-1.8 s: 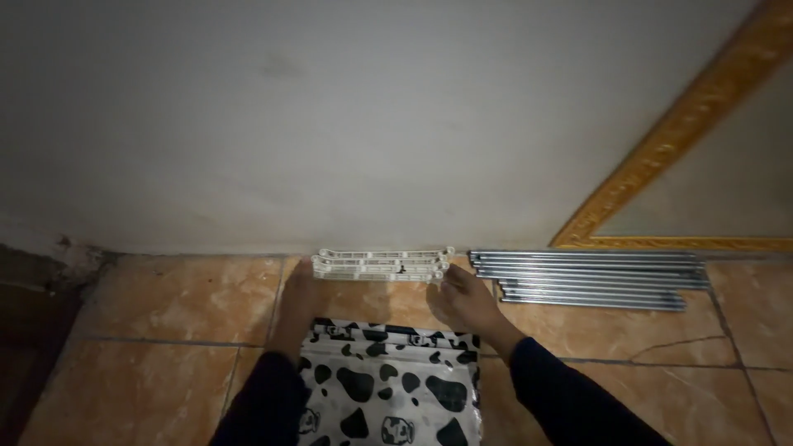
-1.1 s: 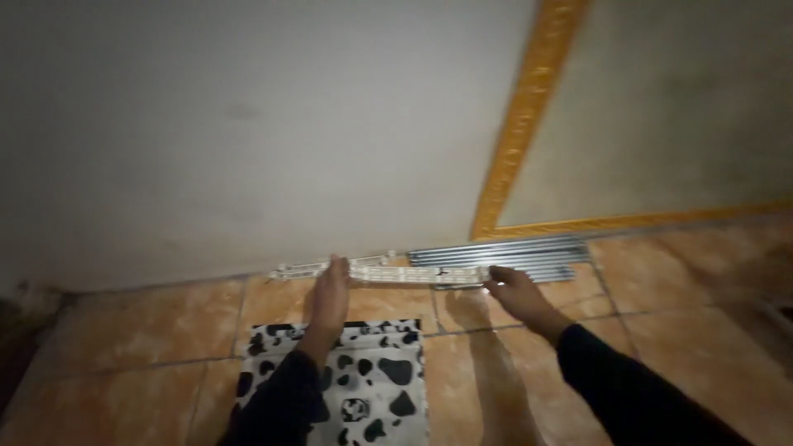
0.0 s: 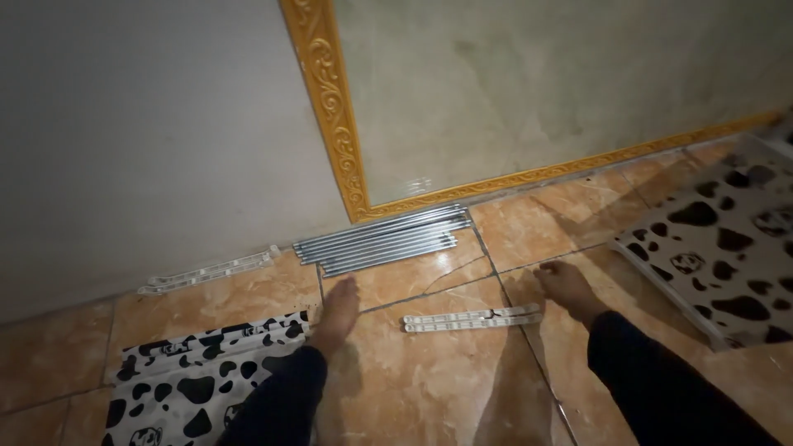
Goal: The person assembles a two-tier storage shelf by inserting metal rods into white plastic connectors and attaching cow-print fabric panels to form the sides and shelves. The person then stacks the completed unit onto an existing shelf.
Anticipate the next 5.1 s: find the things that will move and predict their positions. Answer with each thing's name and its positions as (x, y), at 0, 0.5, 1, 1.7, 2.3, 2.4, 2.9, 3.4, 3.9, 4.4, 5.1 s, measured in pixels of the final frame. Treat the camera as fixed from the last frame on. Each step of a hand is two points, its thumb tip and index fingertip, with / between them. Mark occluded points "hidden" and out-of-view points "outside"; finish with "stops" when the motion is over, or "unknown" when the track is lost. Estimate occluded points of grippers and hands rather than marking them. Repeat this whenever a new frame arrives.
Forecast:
long metal rod: (385, 237) (385, 237) (388, 231) (397, 226) (411, 249) (411, 253) (504, 408) (536, 435) (506, 377) (488, 386) (502, 384)
long metal rod: (387, 240) (387, 240) (389, 235) (399, 231) (412, 250) (411, 253) (493, 395) (517, 416) (496, 367) (483, 378) (501, 385)
long metal rod: (388, 244) (388, 244) (390, 239) (399, 235) (413, 255) (412, 258) (498, 405) (522, 426) (497, 372) (485, 383) (504, 390)
left hand: (354, 276)/(354, 276) (295, 264)/(289, 249) (281, 246)/(309, 253) (302, 243)/(297, 243) (277, 278)/(273, 272) (266, 289)/(263, 281) outside outside (365, 391)/(356, 380) (381, 411)/(369, 406) (389, 384)/(378, 380)
right hand: (534, 272)/(538, 269) (485, 228)/(486, 223) (484, 221)/(479, 219) (492, 209)/(495, 214) (527, 193)/(526, 200) (534, 197)/(531, 200) (583, 239)/(576, 242) (610, 280)/(605, 284) (595, 321)/(591, 330) (564, 333)/(560, 336) (569, 330)/(562, 334)

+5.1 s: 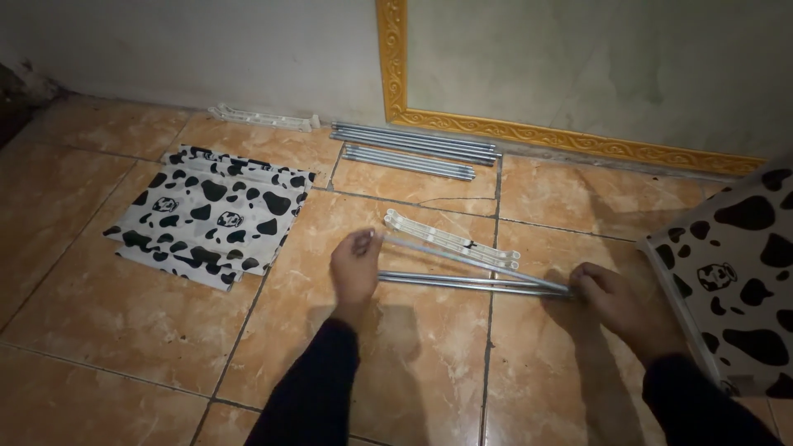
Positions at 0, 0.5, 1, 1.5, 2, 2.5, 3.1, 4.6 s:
white plastic connector bar: (452, 237) (452, 237) (461, 235) (470, 170) (392, 139) (367, 165) (344, 153) (334, 210)
long metal rod: (477, 264) (562, 252) (583, 271) (602, 252) (599, 142) (664, 175) (755, 108) (645, 117)
left hand: (379, 234)/(372, 231) (469, 253)/(473, 237) (482, 244)/(479, 246) (488, 166)/(491, 142) (403, 67)/(434, 87) (417, 55)/(389, 28) (354, 26)/(379, 26) (370, 113)/(373, 99)
right hand: (576, 275)/(568, 281) (555, 251)/(550, 251) (583, 271)/(571, 277) (601, 237)/(582, 236) (578, 105)/(552, 110) (591, 138)/(573, 135) (543, 60)/(532, 56) (504, 96)/(501, 93)

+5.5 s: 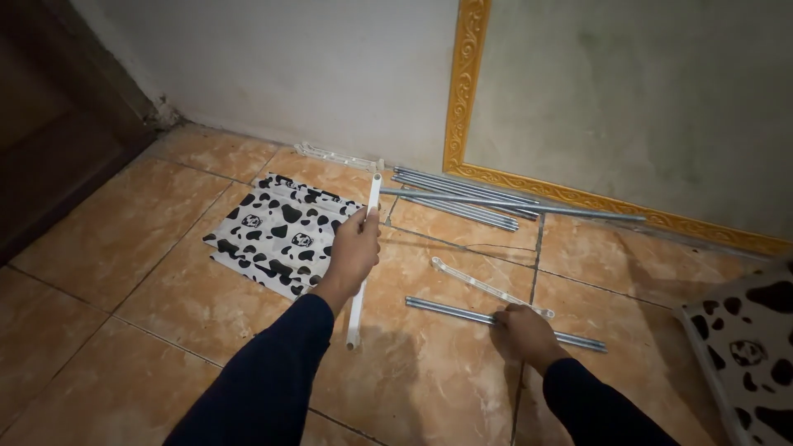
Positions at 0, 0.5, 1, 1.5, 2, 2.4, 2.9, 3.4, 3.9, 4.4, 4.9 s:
white plastic connector bar: (365, 260) (364, 254) (351, 215) (359, 214) (346, 226) (354, 238) (342, 248) (338, 247) (337, 233) (336, 204) (330, 209)
long metal rod: (512, 204) (507, 190) (489, 134) (609, 97) (684, 77) (661, 191) (532, 163) (482, 203) (450, 173) (555, 71) (551, 69)
long metal rod: (506, 322) (506, 309) (568, 237) (606, 249) (617, 259) (606, 254) (528, 225) (463, 244) (448, 213) (560, 140) (561, 142)
long metal rod: (504, 327) (504, 327) (504, 327) (504, 327) (504, 327) (504, 327) (504, 327) (509, 351) (517, 338) (561, 291) (557, 290)
left hand: (376, 212)/(385, 223) (368, 207)/(379, 218) (343, 156)/(362, 150) (344, 140)/(379, 130) (330, 145)/(373, 133) (356, 160)/(396, 150) (353, 198)/(365, 207) (350, 216)/(359, 203) (339, 199)/(347, 208) (324, 166)/(352, 163) (315, 165)/(346, 163)
right hand: (496, 327)/(496, 326) (501, 311)/(502, 305) (550, 238)/(551, 223) (566, 249)/(554, 227) (572, 261)/(560, 232) (568, 254)/(562, 242) (541, 273)/(542, 258) (507, 359)/(498, 334) (506, 342)/(504, 333) (526, 296)/(519, 276) (500, 301)/(495, 274)

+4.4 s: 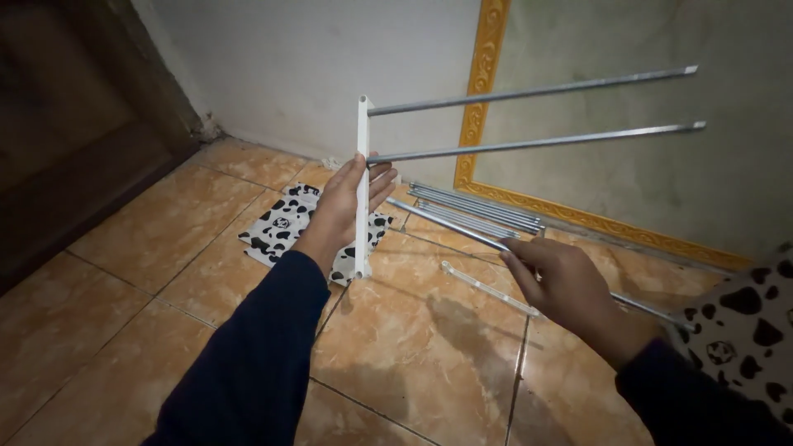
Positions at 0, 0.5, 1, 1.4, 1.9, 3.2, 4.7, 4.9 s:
white plastic connector bar: (363, 187) (357, 191) (361, 197) (366, 252) (354, 290) (372, 274) (304, 191) (309, 187)
long metal rod: (533, 92) (528, 90) (545, 137) (489, 196) (450, 250) (459, 240) (451, 68) (455, 77)
long metal rod: (537, 142) (535, 142) (537, 193) (488, 234) (451, 279) (459, 263) (465, 119) (468, 126)
long metal rod: (538, 261) (531, 256) (522, 250) (491, 278) (448, 317) (460, 300) (480, 175) (479, 184)
long metal rod: (476, 199) (476, 199) (476, 199) (476, 199) (476, 199) (465, 191) (522, 191) (518, 237)
left hand: (357, 156)/(377, 157) (351, 154)/(373, 156) (361, 166)/(382, 168) (366, 216)/(382, 221) (358, 262)/(368, 268) (373, 253)/(384, 264) (292, 144)/(319, 148) (299, 146)/(323, 149)
right hand: (507, 259)/(503, 246) (484, 256)/(482, 238) (479, 248)/(480, 257) (465, 283)/(466, 280) (555, 223)/(555, 226) (539, 205)/(535, 210) (535, 214)/(519, 188) (538, 253)/(528, 228)

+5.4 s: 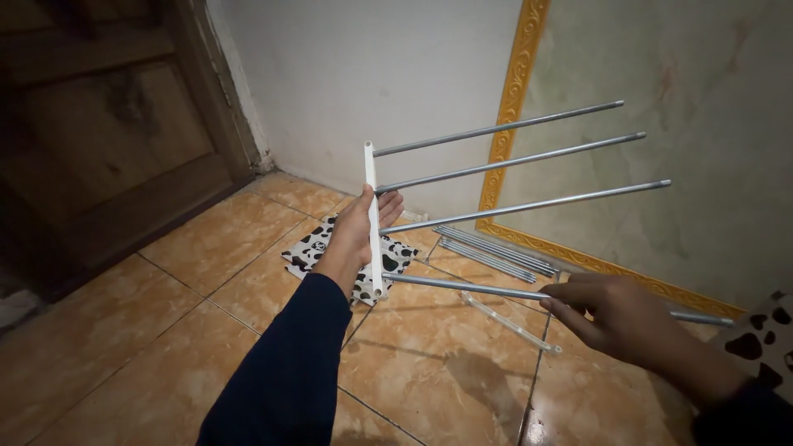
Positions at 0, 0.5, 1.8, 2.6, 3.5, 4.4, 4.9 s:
white plastic connector bar: (374, 221) (378, 222) (419, 350) (407, 363) (407, 363) (407, 363) (376, 333)
long metal rod: (498, 129) (528, 144) (509, 327) (499, 340) (499, 340) (499, 340) (477, 321)
long metal rod: (511, 162) (535, 184) (508, 354) (493, 368) (493, 368) (493, 368) (468, 347)
long metal rod: (525, 207) (548, 234) (508, 387) (487, 400) (487, 400) (487, 400) (463, 375)
long metal rod: (556, 297) (561, 293) (509, 416) (467, 415) (467, 415) outside (456, 406)
cow-print fabric panel: (347, 260) (347, 260) (347, 260) (355, 259) (422, 295) (605, 432) (585, 408)
left hand: (365, 186)/(383, 192) (375, 188)/(392, 195) (425, 326)/(429, 343) (373, 305)/(375, 323) (360, 297)/(379, 300) outside/(485, 445) (439, 402)/(439, 382)
right hand: (543, 307)/(538, 292) (540, 303)/(547, 295) (518, 439)/(524, 433) (433, 313)/(434, 320) (500, 318)/(493, 319) outside (587, 404)/(596, 407)

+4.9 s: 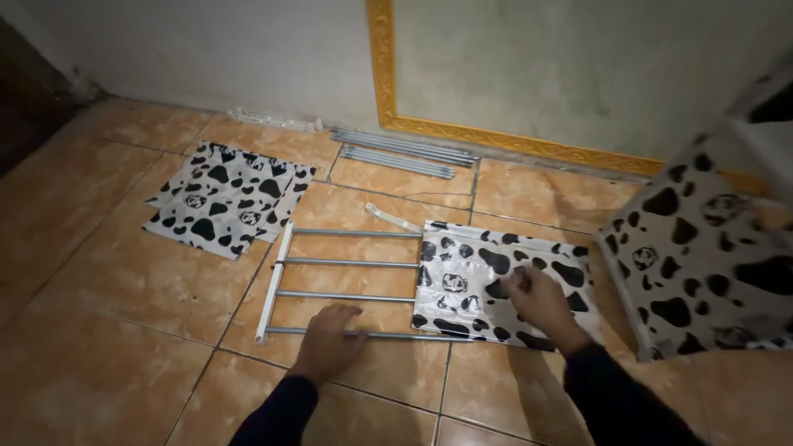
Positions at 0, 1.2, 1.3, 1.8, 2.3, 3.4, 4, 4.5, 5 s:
white plastic connector bar: (275, 282) (235, 297) (231, 297) (232, 295) (231, 296) (229, 290) (227, 294) stops
long metal rod: (387, 235) (343, 237) (339, 237) (343, 238) (344, 241) (337, 239) stops
long metal rod: (383, 265) (337, 269) stops
long metal rod: (380, 299) (331, 300) stops
long metal rod: (378, 334) (326, 327) (324, 326) (324, 328) (326, 331) stops
cow-print fabric panel: (506, 286) (493, 298) (491, 299) (492, 299) (493, 300) (494, 284) (492, 278) (495, 279) (498, 281)
left hand: (363, 332)/(359, 313) (372, 237)/(380, 227) (370, 237)/(377, 228) (373, 237)/(380, 229) (376, 242)/(381, 233) (415, 346)/(418, 328) stops
right hand: (507, 282)/(516, 281) (469, 235)/(475, 236) (468, 235)/(474, 236) (466, 238)/(472, 239) (464, 239)/(471, 241) (439, 347)/(437, 339) (449, 345)/(444, 332) (446, 345)/(445, 337) (464, 336)/(471, 330)

